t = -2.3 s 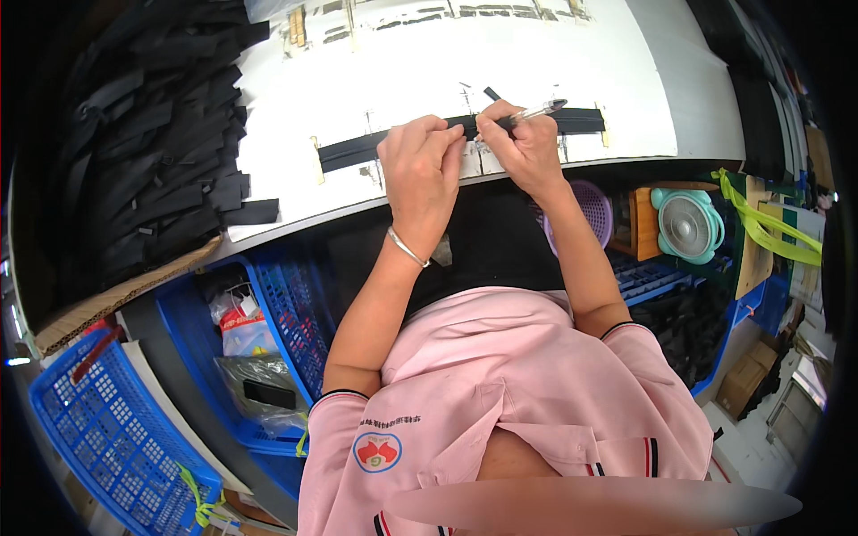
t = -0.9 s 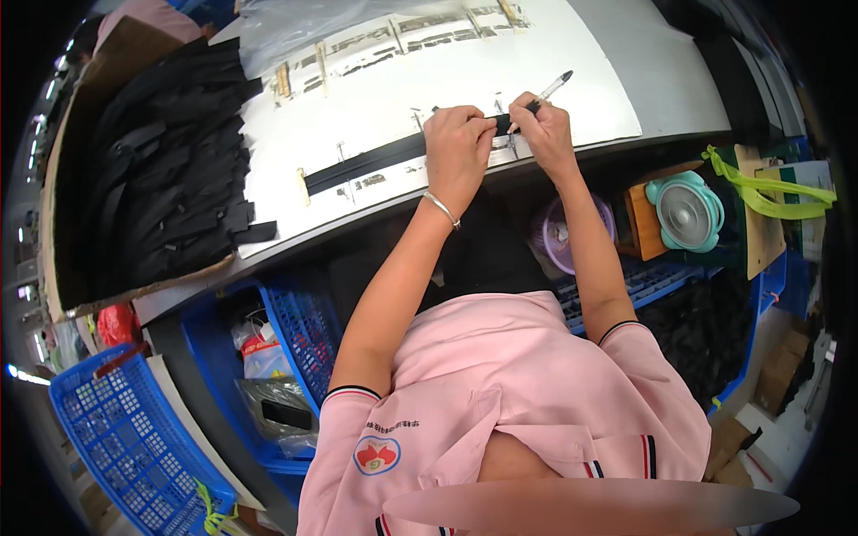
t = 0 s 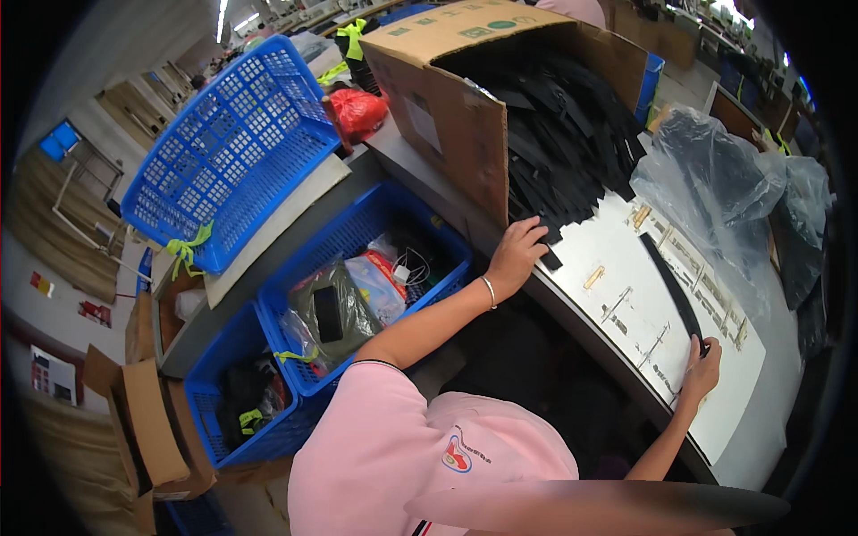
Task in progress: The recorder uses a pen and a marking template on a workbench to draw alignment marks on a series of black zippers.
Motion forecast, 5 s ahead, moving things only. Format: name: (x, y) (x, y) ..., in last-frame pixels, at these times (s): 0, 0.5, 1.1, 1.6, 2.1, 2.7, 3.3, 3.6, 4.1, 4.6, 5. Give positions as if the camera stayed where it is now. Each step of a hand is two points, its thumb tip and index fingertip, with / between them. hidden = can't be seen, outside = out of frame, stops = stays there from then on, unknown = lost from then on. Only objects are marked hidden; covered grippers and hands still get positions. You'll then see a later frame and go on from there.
clear pen with black grip: (704, 351) (710, 349) (712, 344) (682, 368) (638, 396) (650, 425) (672, 430) (674, 362) (647, 324) (645, 324) (656, 335)
black zipper: (674, 289) (689, 285) (691, 282) (693, 285) (691, 302) stops
black zipper: hidden hidden (551, 218) (600, 279) (625, 309) (648, 335) stops
left hand: (538, 252)/(543, 249) (535, 252)/(546, 244) (562, 234)/(572, 232) (651, 326)/(656, 321) (649, 351)/(671, 331) (612, 349)/(629, 322) (594, 334)/(605, 294) (595, 334)/(607, 293) unknown
right hand: (697, 341)/(706, 342) (707, 340)/(709, 340) (711, 335)/(713, 334) (710, 344)/(715, 341) (643, 372)/(660, 363) (663, 401)/(681, 395) (680, 410)/(693, 400) (659, 334)/(659, 323) (628, 305)/(625, 308) (623, 311)/(618, 319) (635, 319)/(627, 326)

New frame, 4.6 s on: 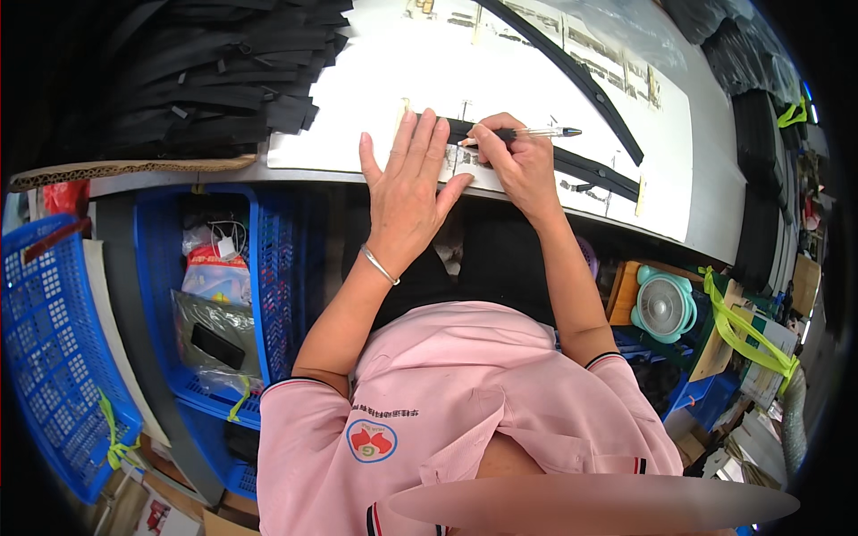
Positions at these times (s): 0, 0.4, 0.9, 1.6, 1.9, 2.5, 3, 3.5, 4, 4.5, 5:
clear pen with black grip: (521, 134) (547, 144) (594, 160) (592, 162) (588, 159) (603, 238) (604, 235) (636, 182) (640, 185) (635, 180) (655, 204)
black zipper: (550, 158) (550, 158) (550, 158) (550, 158) (550, 158) (550, 158) (550, 158) (550, 158) (550, 158) (550, 158) (540, 114)
right hand: (477, 133)/(477, 144) (502, 137)/(495, 149) (569, 142)/(559, 157) (564, 150)/(555, 159) (560, 151)/(552, 158) (608, 200)/(628, 186) (609, 202)/(621, 188) (613, 165)/(609, 166) (616, 170)/(610, 173) (610, 172)/(604, 176) (632, 184)/(622, 182)

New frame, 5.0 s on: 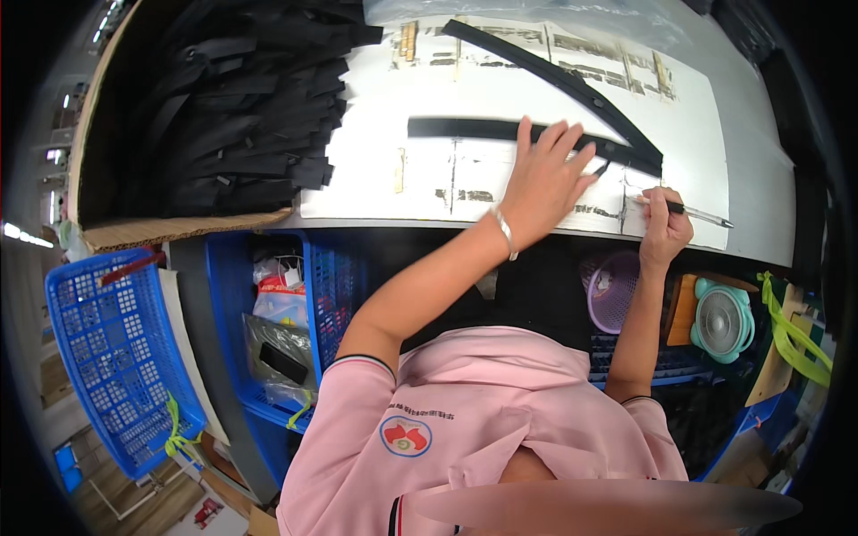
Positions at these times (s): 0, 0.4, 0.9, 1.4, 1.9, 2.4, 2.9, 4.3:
clear pen with black grip: (684, 210) (684, 207) (680, 204) (638, 225) (618, 249) (604, 245) (649, 245) (517, 161)
black zipper: (543, 134) (539, 112) stops
black zipper: hidden hidden hidden (461, 173) (457, 175) (504, 174) (537, 178) (538, 179)
left hand: (591, 180)/(589, 149) (434, 174)/(459, 147) (303, 169)/(305, 159) (562, 178)/(569, 153) (512, 194)/(521, 167) (514, 213)/(522, 171) (454, 216)/(432, 170) unknown
right hand: (655, 191)/(645, 191) (655, 187)/(645, 185) (650, 184)/(643, 183) (637, 190)/(649, 165) (621, 219)/(632, 201) (611, 217)/(622, 199) (647, 220)/(659, 201) (475, 165)/(475, 169)

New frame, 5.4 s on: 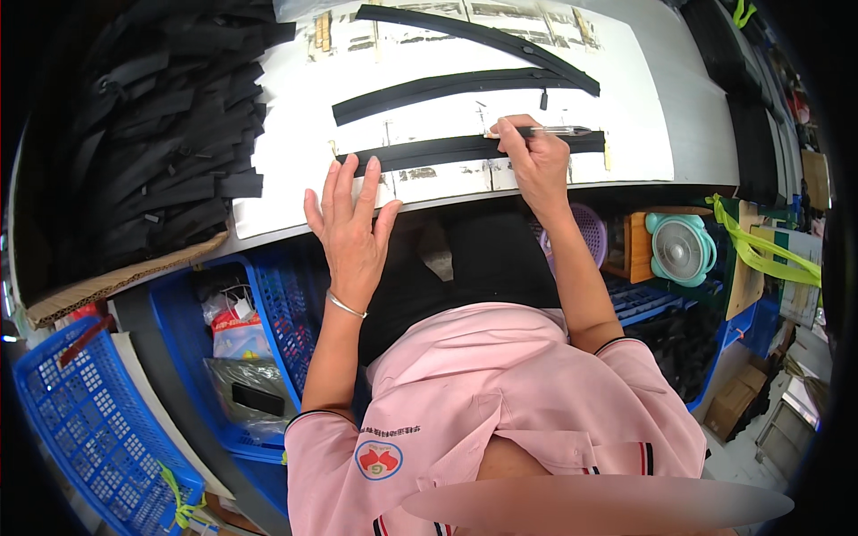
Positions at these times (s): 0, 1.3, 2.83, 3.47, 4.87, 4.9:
clear pen with black grip: (539, 131) (558, 133) (599, 139) (627, 157) (620, 148) (620, 148)
black zipper: (472, 147) (472, 147) (472, 147) (471, 93) (463, 79) (463, 79)
left hand: (395, 205)/(378, 163) (464, 162)/(467, 150) (544, 152)/(548, 143) (535, 127)/(527, 92) (240, 156)/(221, 134) (235, 158)/(218, 133)
right hand: (501, 123)/(497, 134) (515, 138)/(505, 153) (569, 135)/(565, 143) (598, 137)/(584, 144) (588, 131)/(578, 133) (588, 131)/(577, 133)

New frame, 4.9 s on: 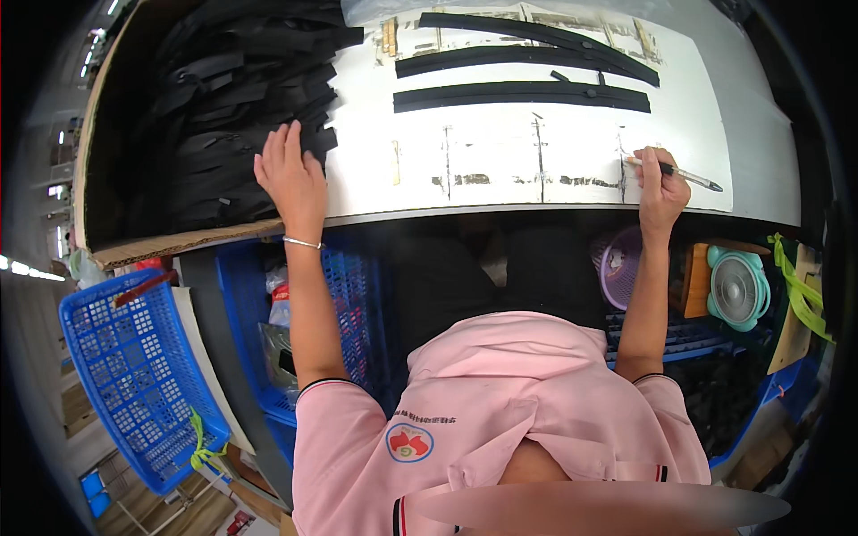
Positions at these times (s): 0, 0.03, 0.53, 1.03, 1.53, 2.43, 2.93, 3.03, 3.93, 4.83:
clear pen with black grip: (677, 172) (677, 171) (674, 172) (588, 214) (646, 212) (652, 215) (653, 215) (652, 216) (653, 217) (529, 139)
black zipper: hidden hidden (251, 142) (463, 147) (523, 150) (522, 157) (529, 153) stops
bunch of black zippers: hidden hidden (230, 158) (333, 146) (324, 143) (273, 159) (272, 165) (264, 163) (296, 151) (296, 151)
left hand: (313, 147)/(296, 125) (309, 147)/(293, 124) (327, 135)/(326, 129) (540, 179)/(553, 166) (436, 144)/(420, 112) (396, 132)/(375, 97) (388, 148)/(366, 118) (382, 144)/(359, 113) (451, 194)/(438, 161) (462, 193)/(444, 157)
right hand: (646, 151)/(636, 152) (645, 151)/(636, 152) (641, 151)/(634, 154) (579, 178)/(584, 150) (640, 182)/(641, 159) (648, 183)/(648, 163) (650, 182)/(649, 163) (650, 182)/(650, 162) (650, 183)/(650, 163) (475, 138)/(472, 140)

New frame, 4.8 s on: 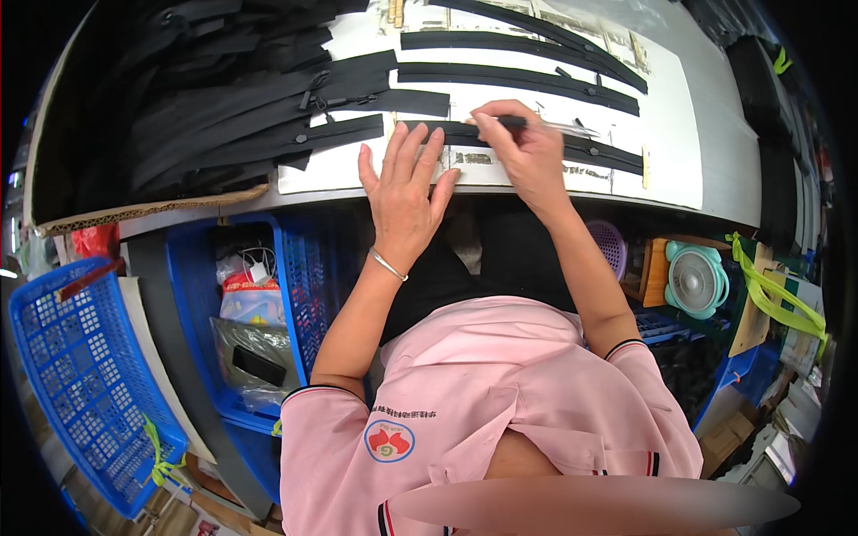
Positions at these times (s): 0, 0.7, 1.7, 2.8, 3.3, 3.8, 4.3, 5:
clear pen with black grip: (534, 125) (508, 117) (592, 134) (580, 139) (663, 153) (645, 150) (645, 151) (632, 173)
left hand: (452, 174)/(439, 135) (452, 173)/(438, 137) (446, 175)/(435, 138) (529, 149)/(529, 143) (522, 149)/(522, 145) (594, 156)/(598, 148) unknown
right hand: (480, 117)/(474, 119) (462, 120)/(469, 132) (555, 123)/(553, 133) (546, 134)/(544, 140) (634, 137)/(624, 141) (617, 136)/(610, 139) (620, 144)/(613, 151) (602, 146)/(607, 136)

